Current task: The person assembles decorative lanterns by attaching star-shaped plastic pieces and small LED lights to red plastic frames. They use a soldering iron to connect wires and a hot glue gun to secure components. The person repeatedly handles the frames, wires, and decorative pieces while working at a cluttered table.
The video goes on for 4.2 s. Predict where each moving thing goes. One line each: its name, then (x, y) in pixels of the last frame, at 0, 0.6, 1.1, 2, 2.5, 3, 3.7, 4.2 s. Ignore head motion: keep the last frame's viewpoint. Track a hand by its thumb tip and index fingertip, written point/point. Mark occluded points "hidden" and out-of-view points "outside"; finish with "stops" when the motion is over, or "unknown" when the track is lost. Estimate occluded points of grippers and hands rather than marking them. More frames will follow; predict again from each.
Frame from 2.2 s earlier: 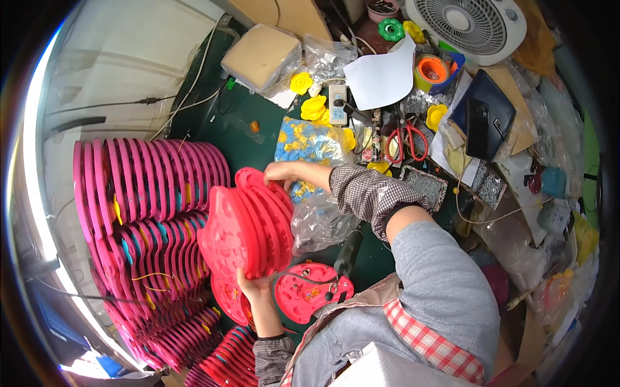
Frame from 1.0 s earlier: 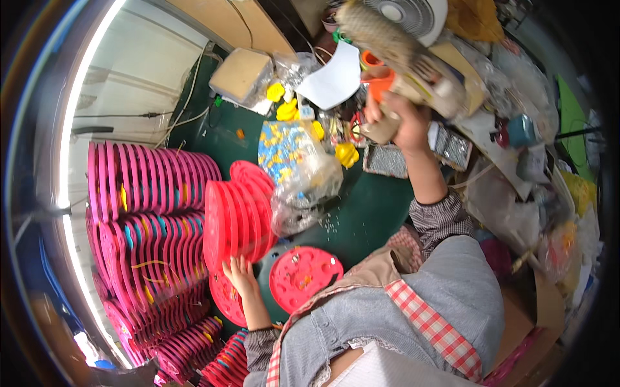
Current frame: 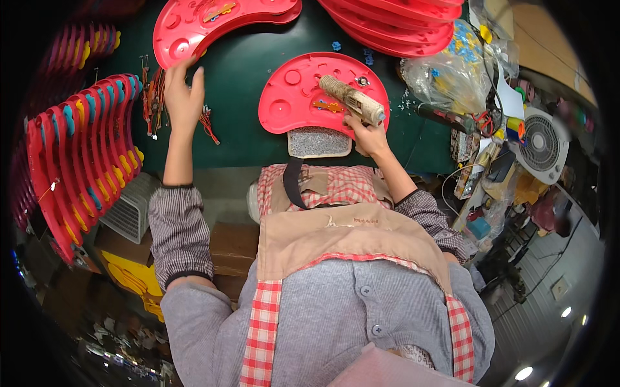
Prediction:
hot glue gun: (354, 101) (372, 107) (439, 138) (396, 120) (429, 125) (388, 109) (463, 137) (388, 107)
red plastic lantern frame: (213, 17) (206, 22) (320, 93) (333, 99) hidden hidden hidden hidden
red plastic lantern frame: hidden hidden (220, 21) (217, 17) (333, 95) (336, 98) hidden hidden
red plastic lantern frame: (46, 192) (46, 192) (46, 192) (46, 192) (46, 192) (48, 192) (331, 84) (340, 98)
red plastic lantern frame: hidden hidden hidden hidden hidden hidden (55, 194) (51, 171)
left hand: (200, 69)/(192, 58) (202, 40)/(206, 30) (298, 135)/(314, 123) (217, 39)/(218, 31) (314, 135)/(328, 124) (49, 214)/(47, 211) (315, 128)/(329, 111) (68, 203)/(59, 211)
right hand: (345, 119)/(345, 112) (364, 123)/(365, 115) (426, 142)/(420, 131) (388, 130)/(387, 124) (419, 139)/(413, 125) (378, 122)/(377, 115) (451, 146)/(443, 128) (381, 123)/(380, 114)

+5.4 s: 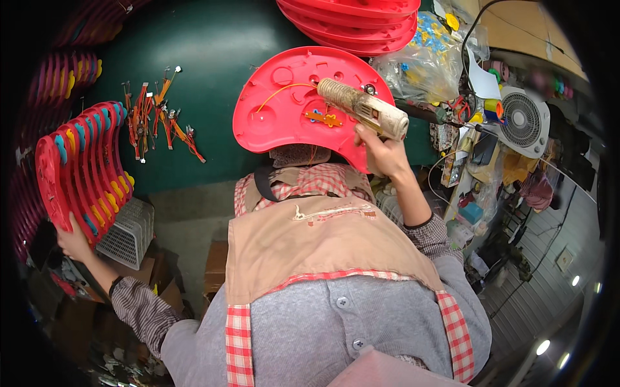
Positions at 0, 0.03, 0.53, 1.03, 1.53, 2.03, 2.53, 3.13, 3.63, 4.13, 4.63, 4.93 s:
hot glue gun: (365, 108) (365, 108) (395, 126) (388, 118) (407, 123) (464, 140) (411, 126) (472, 152) (397, 122) (433, 146) (483, 185) (416, 188)
red plastic lantern frame: (53, 186) (54, 196) (116, 92) (317, 103) (317, 103) hidden hidden hidden hidden hidden hidden hidden
red plastic lantern frame: hidden hidden hidden (65, 189) (53, 186) (321, 110) (321, 111) hidden hidden hidden hidden hidden
red plastic lantern frame: hidden hidden hidden hidden (72, 184) (72, 184) (70, 177) (316, 92) (325, 111) (325, 111) hidden hidden
red plastic lantern frame: hidden hidden hidden hidden hidden hidden hidden (80, 201) (78, 180) (58, 166) (347, 126) (390, 135)
left hand: (71, 211)/(59, 218) (72, 226)/(63, 232) (111, 180)/(104, 172) (150, 148)/(120, 130) (76, 213)/(70, 221) (280, 157)/(290, 141) (88, 203)/(79, 206) (254, 156)/(264, 138) (93, 191)/(79, 201) (83, 199)/(79, 202) (280, 177)/(294, 168) (363, 228)/(397, 157)
right hand: (358, 129)/(357, 121) (358, 128)/(357, 120) (388, 145)/(386, 140) (377, 140)/(375, 125) (396, 141)/(393, 131) (452, 155)/(444, 135) (401, 147)/(400, 132) (464, 167)/(457, 145) (387, 147)/(386, 132) (418, 161)/(415, 150) (472, 199)/(470, 167) (397, 241)/(430, 192)

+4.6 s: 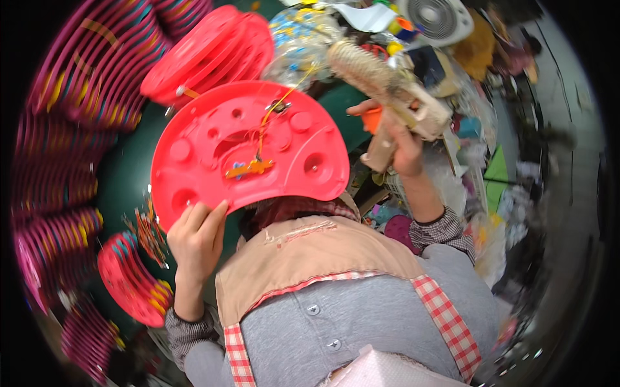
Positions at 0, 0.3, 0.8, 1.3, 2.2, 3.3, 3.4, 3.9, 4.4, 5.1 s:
hot glue gun: (392, 95) (294, 154) (209, 136) (228, 119) (207, 131) (229, 112) (227, 118) (304, 109) (294, 110) (348, 109)
translucent glue stick: hidden hidden hidden hidden (442, 124) (474, 186) (460, 181) (448, 85) (433, 74) (488, 110)
red plastic lantern frame: (249, 150) (270, 132) stops
red plastic lantern frame: (124, 288) (124, 288) (124, 288) (124, 288) (124, 288) (124, 288) (124, 288) (124, 288) (123, 281) (108, 177)
left hand: (222, 215)/(223, 204) (291, 216)/(256, 145) (241, 133)/(217, 97) (259, 108)/(221, 81) (263, 126)/(234, 92) (309, 157)/(238, 131) (311, 166)/(240, 132) (126, 280)/(121, 271) (146, 295)/(142, 299) (129, 263)/(120, 262)
right hand: (391, 116)/(368, 93) (301, 207)/(290, 147) (370, 78)/(367, 72) (352, 60)/(350, 63) (460, 100)/(430, 117) (424, 114)/(372, 115) (393, 122)/(325, 68) (327, 132)/(303, 105) (305, 125)/(299, 114) (358, 126)/(353, 117)

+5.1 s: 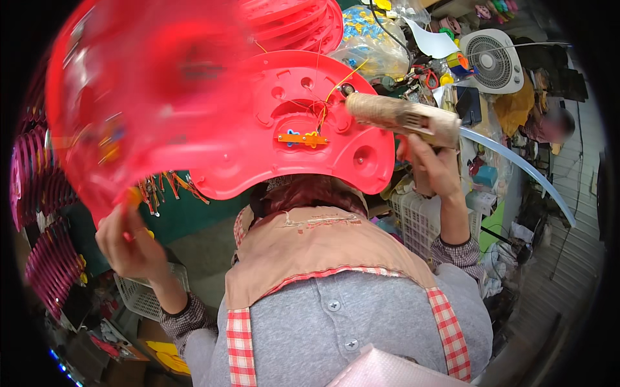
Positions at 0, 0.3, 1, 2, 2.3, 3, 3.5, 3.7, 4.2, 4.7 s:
hot glue gun: (405, 119) (464, 103) (413, 104) (461, 111) (404, 100) (443, 125) (515, 122) (505, 122) (427, 111) (474, 130)
translucent glue stick: (523, 164) (540, 190) (536, 160) (546, 173) (543, 151) (548, 182) (548, 212) (558, 209) (562, 178) (569, 217)
red plastic lantern frame: (136, 102) (301, 115) (306, 119) hidden hidden hidden hidden hidden hidden hidden
red plastic lantern frame: hidden (111, 231) (114, 212) (305, 118) (307, 118) (307, 118) (307, 118) hidden hidden hidden
red plastic lantern frame: hidden hidden hidden (121, 234) (118, 211) (104, 213) (264, 67) (345, 129) (319, 130) (320, 128)
left hand: (129, 205)/(119, 201) (268, 193)/(279, 173) (143, 231)/(137, 239) (257, 207)/(261, 187) (113, 205)/(104, 205) (111, 237)/(111, 236) (168, 211)/(157, 208) (274, 215)/(273, 213) stops
right hand: (410, 138)/(405, 128) (472, 130)/(459, 108) (422, 124)/(409, 106) (493, 143)/(454, 116) (418, 122)/(400, 104) (453, 143)/(439, 126) (527, 150)/(505, 116) (526, 163)/(492, 123) (439, 141)/(427, 120) (474, 153)/(469, 125)

